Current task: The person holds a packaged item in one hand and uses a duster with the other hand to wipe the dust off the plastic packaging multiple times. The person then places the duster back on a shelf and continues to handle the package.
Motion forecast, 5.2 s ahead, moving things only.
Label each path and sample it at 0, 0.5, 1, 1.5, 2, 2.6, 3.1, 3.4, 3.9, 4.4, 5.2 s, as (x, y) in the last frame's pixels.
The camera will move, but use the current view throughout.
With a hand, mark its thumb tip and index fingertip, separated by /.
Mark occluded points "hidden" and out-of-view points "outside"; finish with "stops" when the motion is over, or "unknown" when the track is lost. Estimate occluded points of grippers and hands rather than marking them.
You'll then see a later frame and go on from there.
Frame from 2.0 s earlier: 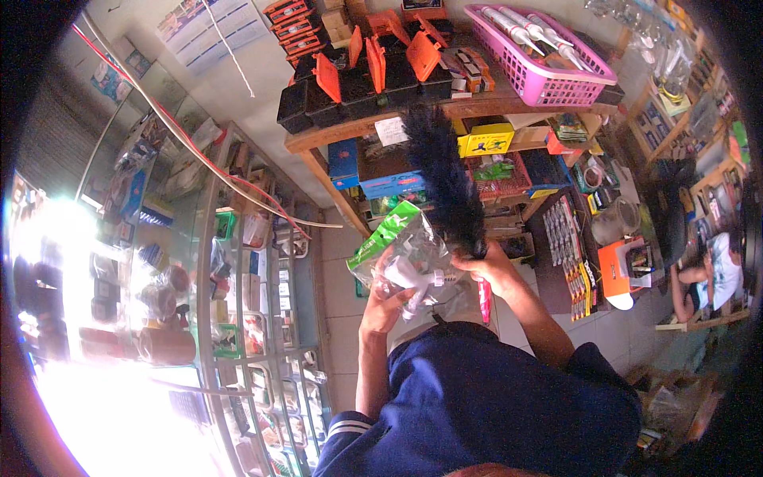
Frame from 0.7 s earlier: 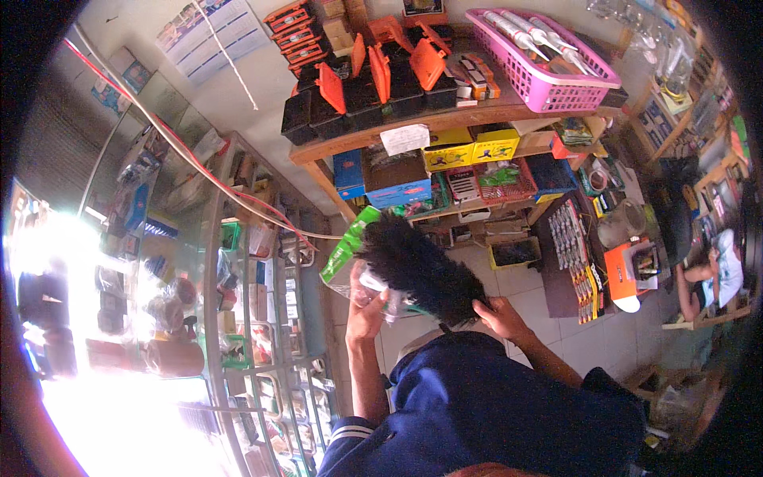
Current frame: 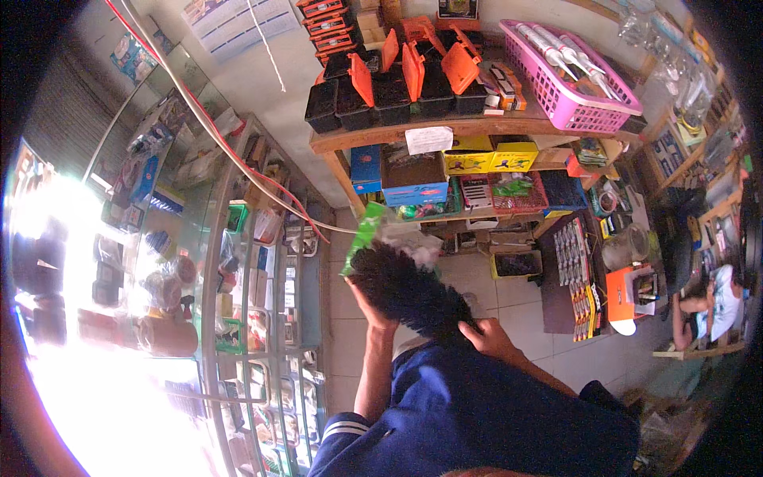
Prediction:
dark feather duster with pink handle: (415, 296) (440, 296) (435, 311) (439, 278) (419, 286) (431, 269) (447, 252) (459, 275) (481, 275) (484, 276) (510, 267)
clear packet with green header and white fitting: (391, 241) (357, 244) (378, 241) (373, 236) (413, 236) (367, 248) (394, 265) (384, 248) (424, 270) (467, 319) (477, 305)
left hand: (347, 276)/(373, 247) (316, 271)/(347, 244) (337, 263)/(368, 237) (356, 274)/(380, 244) (369, 291)/(399, 265) (329, 282)/(369, 249) (355, 268)/(392, 245) (349, 266)/(380, 246) (435, 284)/(430, 262) (476, 320)/(482, 297) (477, 308)/(478, 285)
right hand: (460, 325)/(472, 334) (481, 322)/(484, 328) (489, 325)/(504, 333) (485, 319)/(495, 330) (477, 320)/(470, 318) (487, 316)/(478, 307) (496, 303)/(498, 312) (504, 319)/(507, 326) (528, 315)/(531, 324) (541, 303)/(546, 300) (559, 305)/(567, 290)

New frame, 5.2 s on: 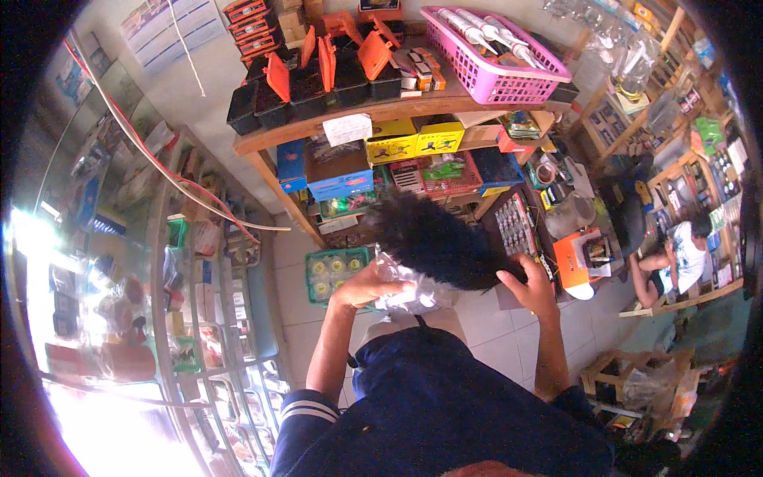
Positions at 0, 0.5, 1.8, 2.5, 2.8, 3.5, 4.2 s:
dark feather duster with pink handle: (441, 244) (416, 250) (467, 181) (398, 244) (364, 287) (379, 278) (436, 237)
clear packet with green header and white fitting: (411, 286) (412, 301) (385, 234) (306, 238) (320, 222) (340, 223) (380, 256)
left hand: (411, 288)/(411, 266) (408, 293)/(409, 285) (378, 261)/(398, 248) (273, 265)/(322, 223) (314, 239)/(348, 208) (327, 238)/(366, 219) (341, 253)/(391, 240)
right hand: (499, 275)/(507, 260) (475, 278)/(483, 270) (418, 252)/(425, 243) (424, 305)/(423, 302) (420, 315)/(420, 314) (437, 308)/(440, 310) (479, 279)/(482, 291)

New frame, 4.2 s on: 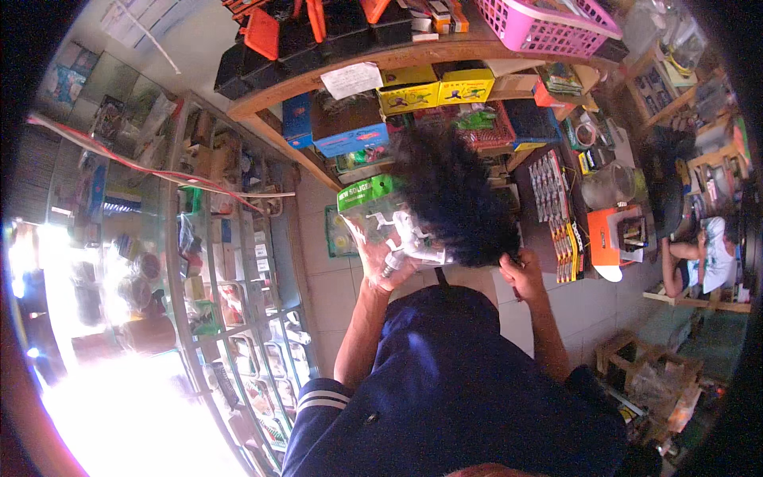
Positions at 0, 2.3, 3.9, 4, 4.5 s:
dark feather duster with pink handle: (458, 203) (511, 218) (492, 207) (496, 199) (490, 186)
clear packet with green header and white fitting: (391, 224) (485, 263) (494, 251) (485, 246) (468, 238)
left hand: (349, 221)/(405, 207) (494, 248)/(467, 222) (519, 226)/(488, 199) (514, 225)/(490, 197) (465, 240)/(479, 205)
right hand: (502, 257)/(504, 269) (554, 218)/(549, 217) (535, 235)/(526, 217) (534, 232)/(523, 210) (524, 226)/(514, 214)

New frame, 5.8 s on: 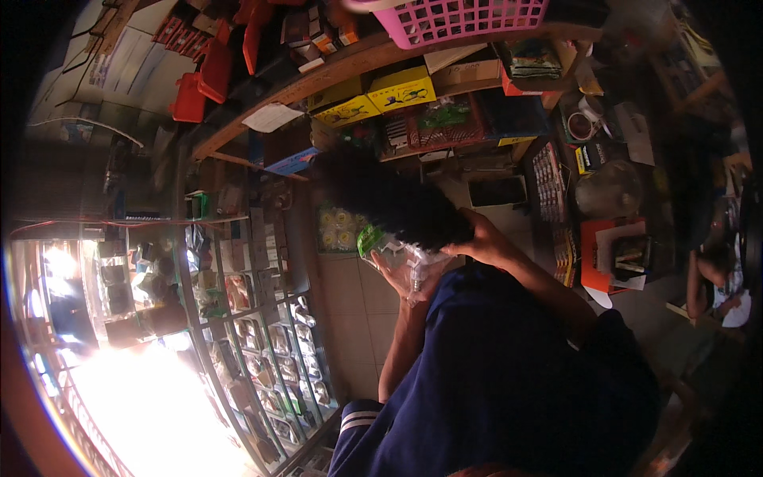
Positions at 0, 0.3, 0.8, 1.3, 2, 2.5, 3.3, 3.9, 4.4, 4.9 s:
dark feather duster with pink handle: (403, 205) (418, 187) (389, 166) (350, 16) outside (323, 13) stops
clear packet with green header and white fitting: (403, 255) (403, 246) (366, 229) (315, 230) (291, 251) (283, 248) (290, 230) (269, 190) (281, 182) (289, 144)
left hand: (406, 258)/(400, 229) (384, 250)/(406, 220) (357, 230)/(378, 204) (294, 225)/(325, 206) (279, 249)/(307, 230) (272, 244)/(299, 226) (273, 226)/(304, 205) (256, 182)/(283, 165) (265, 176)/(294, 158) (263, 154)/(289, 146)
right hand: (445, 250)/(446, 220) (447, 253)/(449, 226) (400, 243)/(406, 223) (384, 93)/(389, 64) (385, 18)/(389, 18) (332, 88)/(324, 54) (326, 244)/(331, 225) (299, 210)/(302, 174) (313, 199)/(316, 181) (303, 147)/(306, 140)

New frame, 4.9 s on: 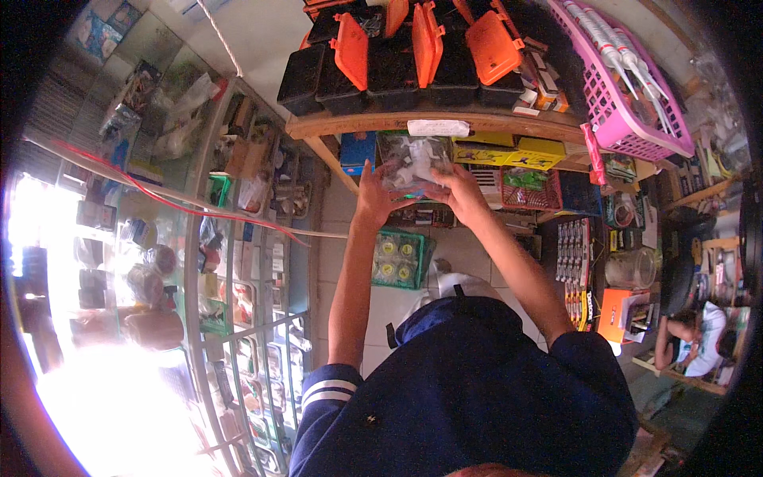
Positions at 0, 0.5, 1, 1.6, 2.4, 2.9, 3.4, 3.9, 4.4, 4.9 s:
clear packet with green header and white fitting: (526, 180) (526, 180) (526, 180) (526, 180) (526, 180) (526, 180) (505, 185) (518, 185) (529, 199) (542, 255)
left hand: (367, 162)/(394, 163) (395, 190)/(373, 168) (394, 191)/(369, 166) (394, 192)/(369, 169) (403, 216)/(378, 188) (465, 270)/(466, 250) (498, 217)/(501, 204) (498, 221)/(499, 209) (490, 216)/(492, 207) (493, 222)/(489, 206)
right hand: (432, 175)/(429, 166) (423, 156)/(430, 139) (424, 164)/(429, 138) (418, 147)/(411, 131) (472, 208)/(468, 204) (541, 195)/(538, 195) (523, 176)/(524, 178) (535, 183)/(531, 182) (546, 217)/(549, 213) (551, 272)/(550, 264)

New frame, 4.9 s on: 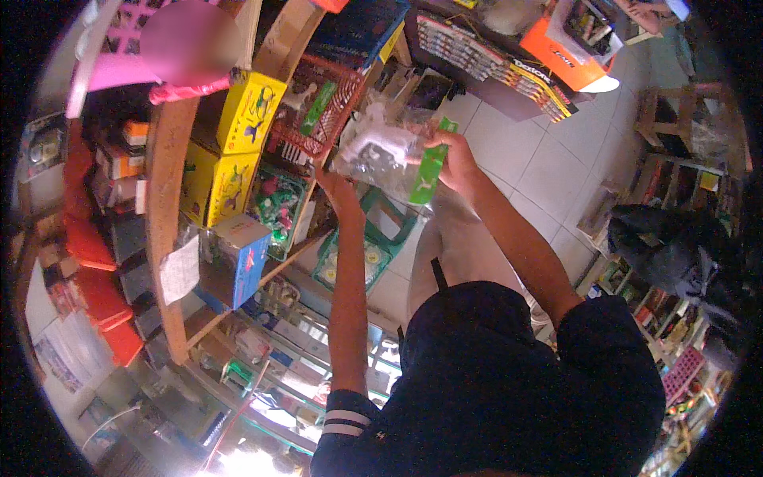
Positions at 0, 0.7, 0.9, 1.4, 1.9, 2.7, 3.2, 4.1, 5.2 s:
dark feather duster with pink handle: (134, 98) (134, 98) (134, 98) (134, 98) (125, 91) (126, 83) (235, 331) (377, 346) (382, 300)
clear packet with green header and white fitting: (391, 148) (408, 271) (396, 291) (356, 354) (372, 258) (347, 333) (332, 347) (301, 337) (304, 341)
left hand: (340, 166)/(324, 158) (381, 313)/(365, 267) (383, 324)/(376, 297) (344, 398)/(346, 340) (364, 301)/(368, 271) (355, 370)/(345, 329) (318, 372)/(312, 332) (309, 376)/(294, 345) (313, 381)/(298, 350)
right hand: (431, 135)/(420, 130) (425, 243)/(422, 232) (399, 267)/(399, 250) (319, 341)/(315, 321) (200, 123)/(167, 84) (202, 109)/(215, 126) (408, 359)/(359, 339) (448, 319)/(434, 305) (475, 296)/(486, 278)

